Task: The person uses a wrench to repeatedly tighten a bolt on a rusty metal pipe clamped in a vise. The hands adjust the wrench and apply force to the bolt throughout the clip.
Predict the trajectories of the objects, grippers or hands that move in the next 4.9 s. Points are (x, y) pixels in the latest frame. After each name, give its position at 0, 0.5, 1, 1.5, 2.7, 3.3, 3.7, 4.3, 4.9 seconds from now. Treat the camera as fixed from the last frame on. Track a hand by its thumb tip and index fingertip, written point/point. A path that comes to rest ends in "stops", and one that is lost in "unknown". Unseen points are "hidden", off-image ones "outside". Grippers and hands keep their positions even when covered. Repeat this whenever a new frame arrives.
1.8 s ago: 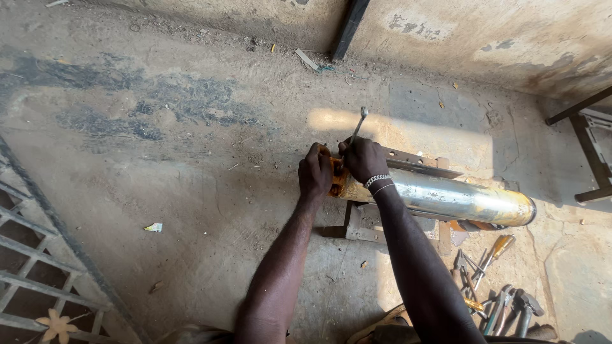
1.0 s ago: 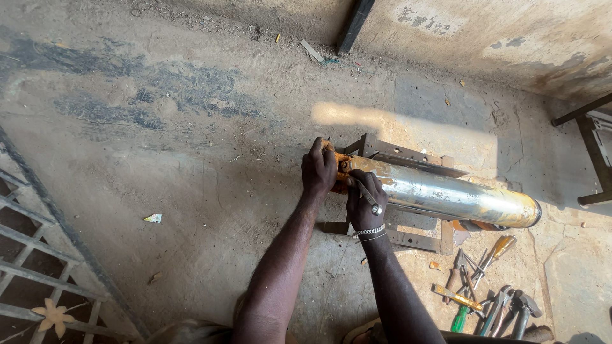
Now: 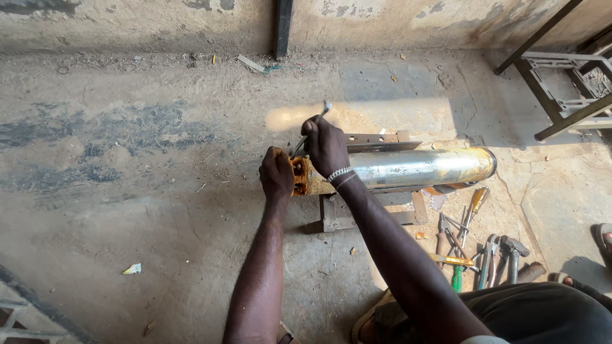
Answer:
silver combination wrench: (309, 132) (318, 180) (332, 172) (310, 134) (321, 138) (323, 151) (332, 166) (315, 134) (323, 176)
left hand: (280, 153)/(282, 160) (283, 153)/(288, 155) (285, 152)/(289, 157) (286, 153)/(290, 156) (285, 151)/(292, 158) (284, 154)/(281, 147) (285, 152)/(287, 156) (287, 149)/(282, 143) (286, 150)/(288, 157)
right hand: (310, 121)/(307, 133) (314, 168)/(314, 169) (330, 164)/(322, 166) (312, 120)/(311, 133) (312, 133)/(314, 136) (312, 146)/(311, 153) (325, 160)/(322, 164) (306, 134)/(310, 144) (313, 168)/(311, 168)

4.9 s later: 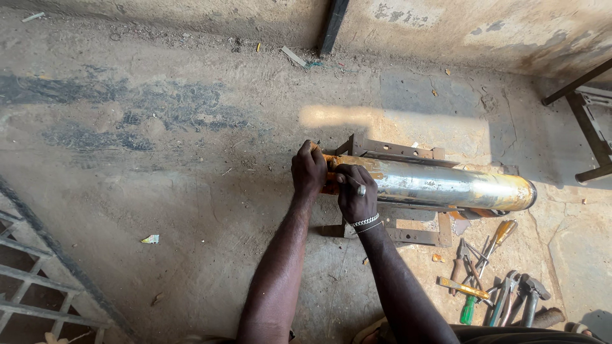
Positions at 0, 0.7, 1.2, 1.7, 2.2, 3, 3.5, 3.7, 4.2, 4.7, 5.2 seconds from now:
silver combination wrench: (349, 181) (358, 185) (347, 137) (354, 179) (364, 182) (362, 174) (353, 137) (357, 145) (354, 175) (358, 187) (355, 138)
left hand: (314, 148)/(314, 155) (315, 149)/(311, 143) (315, 147)/(310, 144) (314, 153)/(311, 150) (315, 154)/(314, 162) (316, 149)/(318, 154) (318, 151)/(321, 155) (317, 149)/(319, 158) (318, 150)/(319, 154) stops
right hand: (341, 171)/(339, 171) (348, 175)/(345, 175) (345, 135)/(345, 147) (346, 166)/(341, 166) (356, 174)/(352, 175) (357, 164)/(352, 162) (345, 140)/(349, 144) (353, 138)/(348, 148) (345, 168)/(341, 169) (349, 177)/(344, 177) (344, 138)/(349, 148)

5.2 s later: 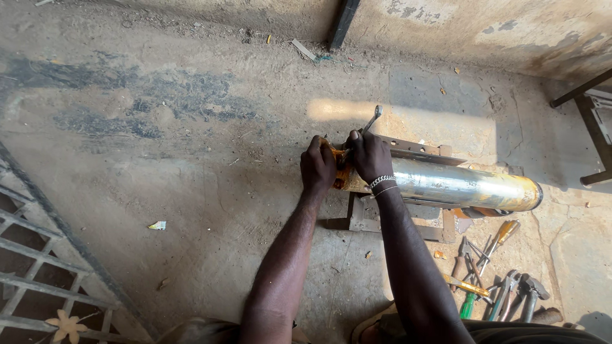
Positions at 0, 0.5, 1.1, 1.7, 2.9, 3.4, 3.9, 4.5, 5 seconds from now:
silver combination wrench: (361, 133) (360, 191) (368, 181) (360, 144) (352, 198) (361, 134) (364, 189) (371, 146) (364, 164)
right hand: (351, 132)/(356, 143) (349, 176)/(349, 174) (360, 169)/(356, 169) (353, 141)/(351, 146) (337, 185)/(344, 178) (347, 133)/(350, 142) (351, 176)/(352, 175) (361, 141)/(356, 149) (351, 155)/(348, 159)

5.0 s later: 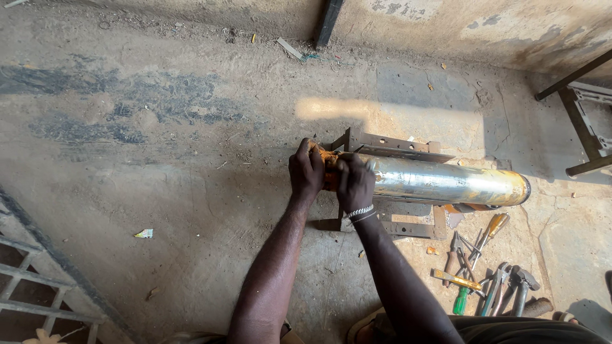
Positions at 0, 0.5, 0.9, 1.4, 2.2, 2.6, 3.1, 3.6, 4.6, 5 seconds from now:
silver combination wrench: (354, 163) (347, 189) (365, 146) (354, 145) (355, 157) (346, 187) (356, 188) (349, 174) (359, 187) (352, 140)
right hand: (341, 155)/(338, 158) (335, 181)/(337, 180) (358, 140)/(352, 144) (345, 140)/(343, 152) (346, 156)/(342, 158) (333, 171)/(333, 171) (342, 174)/(342, 174) (337, 159)/(336, 163) (345, 175)/(345, 176) (346, 138)/(343, 146)

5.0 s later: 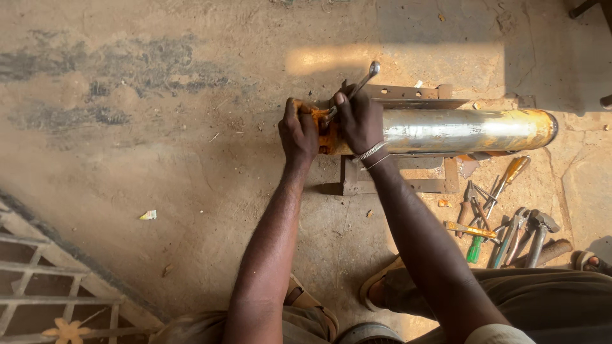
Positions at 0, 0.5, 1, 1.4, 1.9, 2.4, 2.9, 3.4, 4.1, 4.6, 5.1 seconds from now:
silver combination wrench: (351, 93) (338, 98) (356, 101) (342, 100) (335, 102) (332, 104) (332, 104) (332, 104) (369, 71) (383, 71) (355, 99)
rusty steel pipe with orange end: (434, 131) (426, 132) (423, 127) (418, 124) (418, 123) (417, 124) (417, 122) (416, 122) (421, 119) (430, 123) (429, 119)
left hand: (301, 110)/(306, 109) (293, 114)/(297, 108) (294, 126)/(291, 109) (278, 115)/(282, 111) (278, 110)/(283, 106) (273, 109)/(278, 113) (276, 111)/(283, 107) (284, 97)/(273, 79) (295, 100)/(293, 121) (313, 118)/(304, 100) (303, 93)/(305, 104)
right hand: (344, 91)/(342, 101) (326, 107)/(328, 111) (347, 91)/(353, 88) (334, 89)/(336, 89) (329, 91)/(331, 94) (326, 93)/(329, 94) (325, 94)/(328, 94) (325, 94)/(329, 93) (365, 63)/(364, 65) (387, 63)/(382, 63) (352, 99)/(351, 99)

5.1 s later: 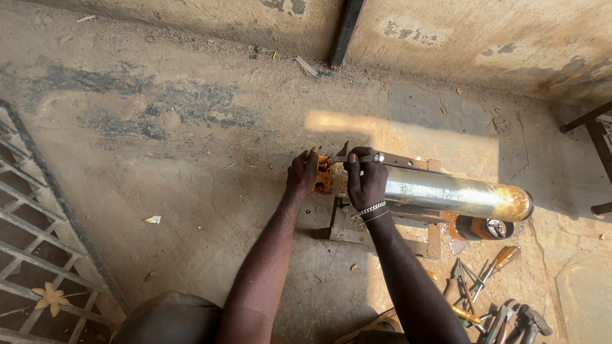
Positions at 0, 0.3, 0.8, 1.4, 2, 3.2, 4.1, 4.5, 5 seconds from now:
silver combination wrench: (356, 159) (350, 156) (346, 155) (344, 153) (341, 150) (334, 135) (336, 191) (333, 146) (363, 145)
left hand: (314, 146)/(315, 157) (318, 147)/(323, 157) (339, 168)/(336, 149) (340, 161)/(330, 163) (339, 168)/(327, 158) (310, 160)/(319, 157) (316, 162)/(324, 160) (314, 165)/(322, 160) (308, 163)/(313, 157)
right hand: (353, 157)/(353, 158) (344, 155)/(347, 158) (340, 153)/(345, 152) (310, 97)/(322, 67) (325, 88)/(343, 60) (333, 123)/(328, 131) (333, 191)/(330, 178) (327, 129)/(329, 142) (361, 139)/(358, 140)

